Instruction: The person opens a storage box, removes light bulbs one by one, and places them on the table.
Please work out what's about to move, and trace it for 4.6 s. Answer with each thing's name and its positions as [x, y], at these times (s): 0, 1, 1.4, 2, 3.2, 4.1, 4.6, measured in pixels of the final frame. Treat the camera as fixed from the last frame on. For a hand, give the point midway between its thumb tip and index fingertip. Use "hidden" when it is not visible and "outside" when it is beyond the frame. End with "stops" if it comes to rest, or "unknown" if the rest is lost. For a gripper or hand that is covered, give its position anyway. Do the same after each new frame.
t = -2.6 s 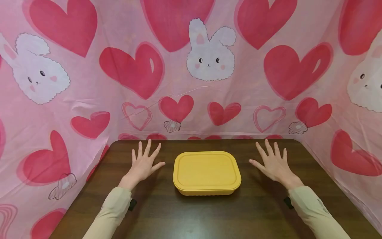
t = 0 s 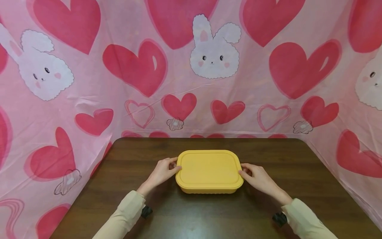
yellow box lid: [209, 169] [207, 166] [198, 164] [183, 166] [146, 169] [131, 178] [131, 181]
left hand: [179, 164] [177, 160] [169, 159] [153, 161] [116, 166] [100, 174] [101, 177]
right hand: [240, 170] [238, 167] [230, 168] [214, 173] [177, 179] [157, 186] [157, 191]

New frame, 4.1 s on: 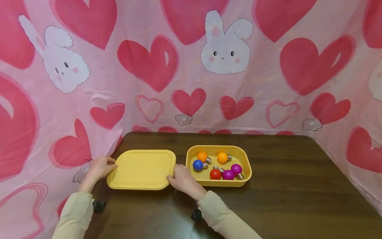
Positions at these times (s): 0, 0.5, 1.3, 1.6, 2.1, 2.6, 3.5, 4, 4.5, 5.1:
left hand: [113, 166] [115, 168] [116, 168] [116, 169] [116, 170] [118, 167] [149, 157] [171, 159] [184, 162] [190, 163]
right hand: [168, 178] [167, 182] [168, 182] [168, 183] [168, 184] [166, 181] [183, 167] [202, 164] [218, 164] [230, 164]

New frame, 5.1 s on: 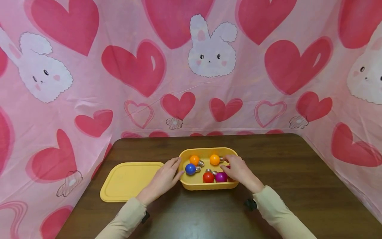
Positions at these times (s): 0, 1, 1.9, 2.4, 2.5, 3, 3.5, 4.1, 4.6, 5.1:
purple light bulb: hidden [228, 172] [226, 173] [225, 169] [225, 167] [231, 158] [243, 154] [252, 155] [258, 158] [258, 160]
right hand: [222, 166] [226, 173] [225, 177] [224, 173] [224, 170] [231, 161] [243, 155] [253, 156] [259, 158] [260, 160]

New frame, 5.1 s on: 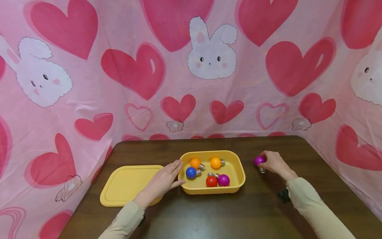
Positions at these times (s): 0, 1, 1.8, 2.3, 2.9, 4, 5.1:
right hand: [262, 163] [262, 162] [264, 160] [260, 155] [246, 159] [225, 176] [221, 183]

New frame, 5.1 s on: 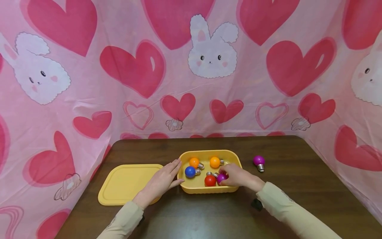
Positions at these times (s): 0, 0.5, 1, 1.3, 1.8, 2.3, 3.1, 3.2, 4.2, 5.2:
purple light bulb: [221, 178] [226, 173] [234, 162] [242, 158] [254, 157] [265, 156] [274, 162] [273, 163] [271, 171] [270, 171]
right hand: [220, 182] [223, 177] [233, 165] [241, 160] [253, 158] [265, 157] [275, 164] [274, 164] [272, 171] [275, 168]

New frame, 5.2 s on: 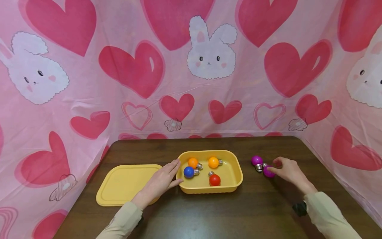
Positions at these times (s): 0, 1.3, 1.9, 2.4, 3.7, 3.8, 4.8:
red light bulb: [214, 179] [214, 179] [214, 179] [213, 178] [249, 154] [252, 153] [278, 163]
right hand: [273, 168] [233, 168] [214, 179] [212, 181] [250, 155] [253, 155] [282, 165]

